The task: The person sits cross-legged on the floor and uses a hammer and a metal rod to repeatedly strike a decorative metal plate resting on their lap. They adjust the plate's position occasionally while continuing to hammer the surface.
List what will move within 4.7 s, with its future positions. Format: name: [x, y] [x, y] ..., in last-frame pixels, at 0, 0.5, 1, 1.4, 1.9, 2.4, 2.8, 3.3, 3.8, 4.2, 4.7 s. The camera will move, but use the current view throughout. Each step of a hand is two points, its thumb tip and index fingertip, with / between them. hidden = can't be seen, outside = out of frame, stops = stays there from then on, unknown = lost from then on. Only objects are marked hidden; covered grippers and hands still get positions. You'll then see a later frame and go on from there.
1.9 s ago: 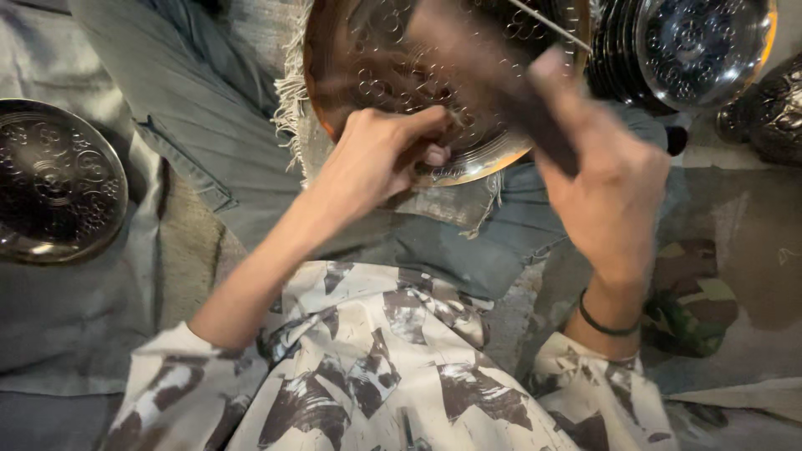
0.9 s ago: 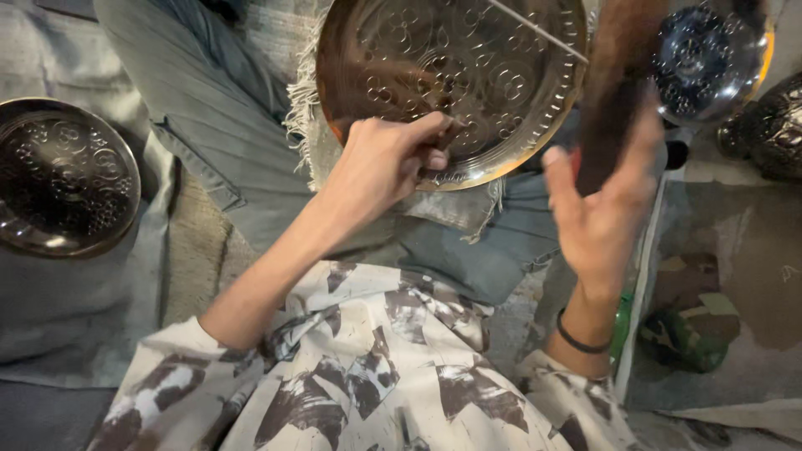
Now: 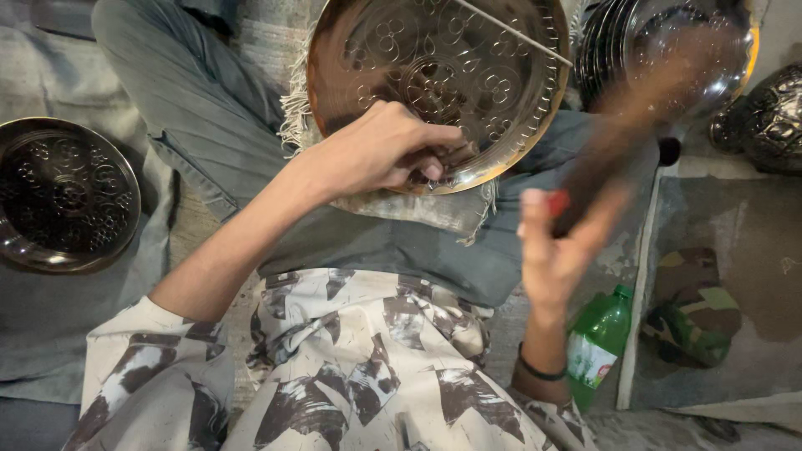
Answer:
wooden hammer stick with red tape: [627, 132] [449, 111] [471, 127] [488, 157] [619, 130] [531, 108] [440, 107] [470, 115] [508, 145] [572, 143] [474, 142]
short metal punch rod: [461, 145] [427, 131] [436, 138] [464, 157] [462, 149] [451, 140] [407, 129] [427, 129] [454, 153] [460, 146] [450, 145]
left hand: [409, 169]/[458, 140] [413, 161]/[424, 129] [405, 172]/[436, 137] [410, 181]/[459, 157] [409, 181]/[452, 149] [412, 174]/[451, 132] [401, 153]/[408, 119] [403, 165]/[426, 129] [398, 175]/[446, 157] [398, 169]/[444, 152] [401, 174]/[443, 144]
right hand: [523, 191]/[570, 149] [508, 154]/[495, 96] [505, 166]/[530, 107] [496, 208]/[547, 156] [541, 194]/[627, 162] [513, 166]/[565, 96] [494, 151]/[480, 87] [508, 160]/[514, 96] [498, 208]/[555, 154] [525, 194]/[589, 145] [497, 198]/[530, 133]

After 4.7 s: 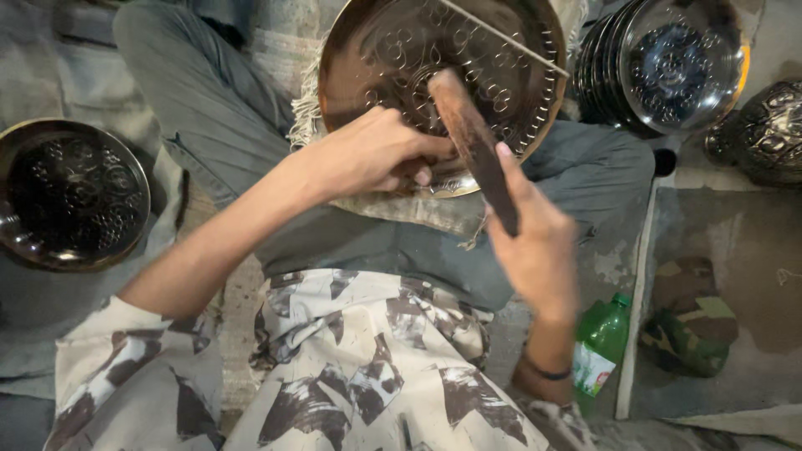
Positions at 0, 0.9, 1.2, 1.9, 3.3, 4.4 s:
wooden hammer stick with red tape: [476, 150] [536, 93] [576, 151] [488, 206] [481, 152] [498, 166]
short metal punch rod: [452, 153] [426, 133] [451, 152] [455, 161] [441, 137] [452, 150]
left hand: [404, 180]/[446, 152] [403, 165]/[422, 133] [408, 175]/[444, 151] [411, 181]/[442, 168] [398, 167]/[438, 133] [401, 172]/[429, 154]
right hand: [498, 205]/[531, 142] [519, 161]/[570, 88] [499, 213]/[547, 160] [471, 254]/[514, 214] [499, 203]/[527, 167] [496, 219]/[550, 175]

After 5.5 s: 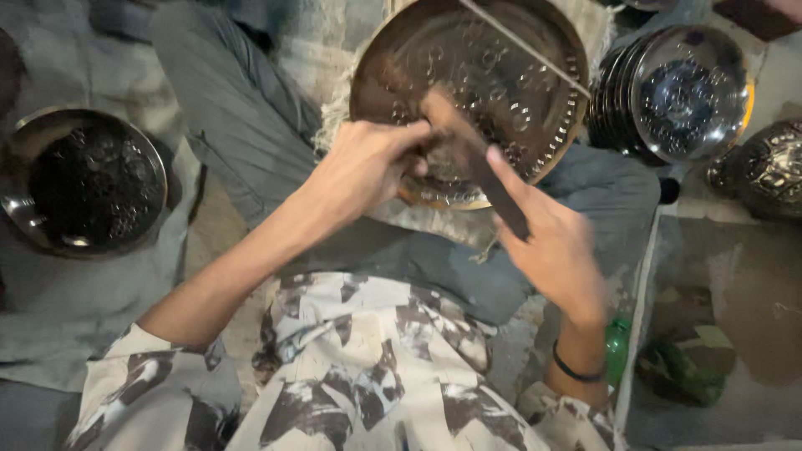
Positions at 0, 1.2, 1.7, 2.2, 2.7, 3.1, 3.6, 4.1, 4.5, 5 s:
wooden hammer stick with red tape: [477, 163] [630, 227] [545, 176] [450, 123] [565, 126] [676, 84] [708, 118] [674, 73] [660, 100] [606, 224]
short metal punch rod: [431, 135] [463, 168] [450, 150] [399, 135] [299, 109] [322, 24] [321, 65] [344, 19] [337, 48] [469, 135]
left hand: [409, 165]/[432, 137] [409, 183]/[443, 167] [409, 179]/[438, 158] [384, 163]/[405, 134] [332, 119]/[316, 112] [332, 60]/[320, 11] [350, 100]/[337, 60] [352, 64]/[343, 32] [348, 78]/[339, 47] [467, 164]/[475, 129]
right hand: [504, 208]/[513, 148] [521, 251]/[606, 232] [501, 238]/[541, 191] [517, 190]/[486, 120] [535, 181]/[582, 147] [560, 136]/[636, 120] [543, 159]/[593, 144] [567, 120]/[628, 82] [563, 148]/[623, 122] [548, 216]/[581, 206]

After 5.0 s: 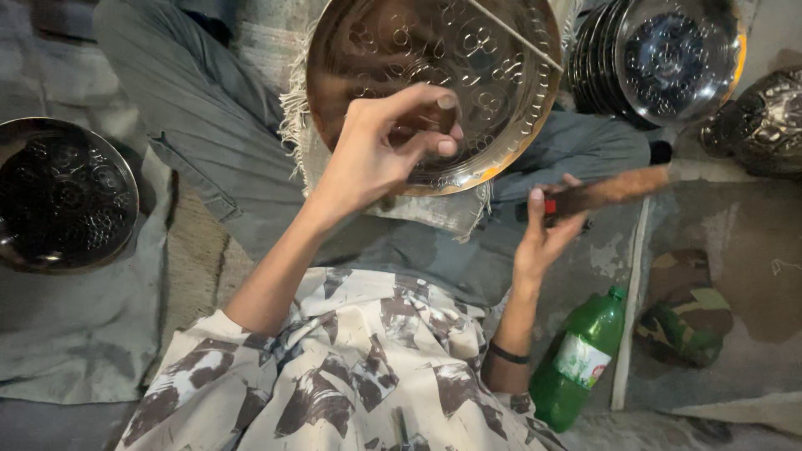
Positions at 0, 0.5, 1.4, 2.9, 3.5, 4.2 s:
wooden hammer stick with red tape: [598, 194] [584, 178] [596, 106] [497, 150] [489, 99] [472, 105]
short metal punch rod: [446, 114] [446, 124] [463, 139] [472, 157] [428, 134] [429, 137]
left hand: [447, 144]/[451, 107] [444, 153]/[451, 119] [447, 168]/[456, 146] [442, 184]/[460, 160] [410, 161]/[427, 134] [414, 166]/[434, 128]
right hand: [538, 190]/[572, 177] [538, 184]/[588, 163] [534, 163]/[585, 106] [530, 182]/[585, 145] [530, 144]/[528, 92] [533, 144]/[533, 89]

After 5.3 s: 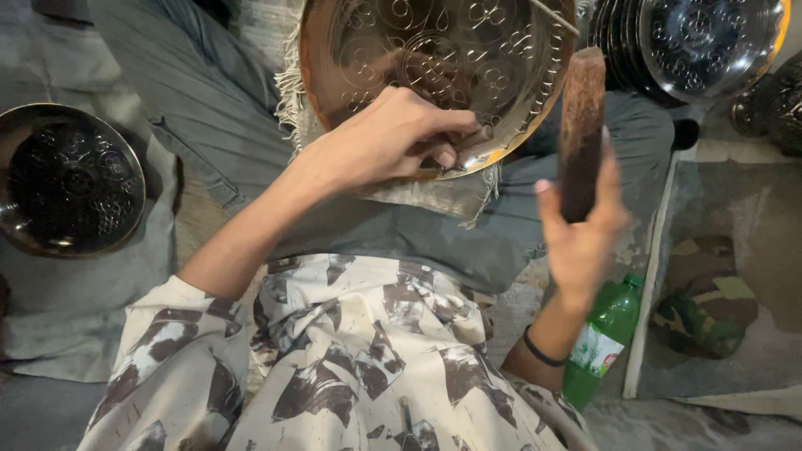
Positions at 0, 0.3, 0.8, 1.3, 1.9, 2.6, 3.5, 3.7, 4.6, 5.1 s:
wooden hammer stick with red tape: [580, 135] [528, 136] [486, 103] [463, 98] [506, 132] [582, 133] [470, 60] [434, 94] [488, 132] [502, 163]
short metal punch rod: [477, 129] [476, 128] [437, 117] [418, 117] [459, 127] [467, 133] [414, 112] [388, 118] [452, 123] [461, 126]
left hand: [428, 160]/[468, 129] [429, 160]/[465, 130] [418, 154]/[438, 121] [411, 144]/[429, 111] [420, 162]/[458, 126] [426, 162]/[451, 138] [410, 143]/[422, 113] [395, 135]/[403, 110] [411, 158]/[448, 125] [426, 162]/[439, 139]
right hand: [543, 179]/[606, 132] [541, 162]/[625, 130] [539, 133]/[543, 64] [529, 125]/[512, 56] [521, 179]/[563, 124] [528, 195]/[608, 130] [526, 139]/[491, 68] [510, 130]/[465, 49] [514, 171]/[540, 114] [504, 208]/[557, 158]

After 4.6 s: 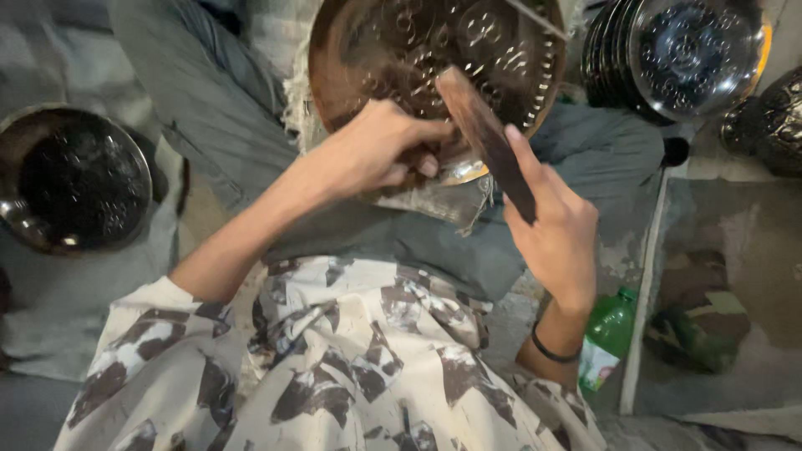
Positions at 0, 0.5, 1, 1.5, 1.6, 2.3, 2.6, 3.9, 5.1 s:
wooden hammer stick with red tape: [486, 144] [499, 175] [492, 159] [465, 105] [507, 71] [471, 113] [571, 153] [458, 119] [481, 151]
short metal punch rod: [451, 135] [460, 138] [454, 142] [429, 125] [420, 121] [431, 128] [459, 142] [427, 124] [449, 131]
left hand: [411, 167]/[448, 136] [426, 172]/[439, 150] [424, 171]/[433, 149] [411, 152]/[430, 123] [409, 146]/[416, 123] [403, 160]/[428, 128] [419, 170]/[437, 147] [403, 153]/[423, 126] [402, 167]/[429, 139]
right hand: [510, 182]/[536, 128] [501, 218]/[553, 171] [512, 194]/[558, 152] [517, 150]/[512, 82] [510, 150]/[491, 78] [505, 161]/[533, 82] [505, 210]/[557, 153] [509, 159]/[504, 103] [494, 199]/[528, 134]

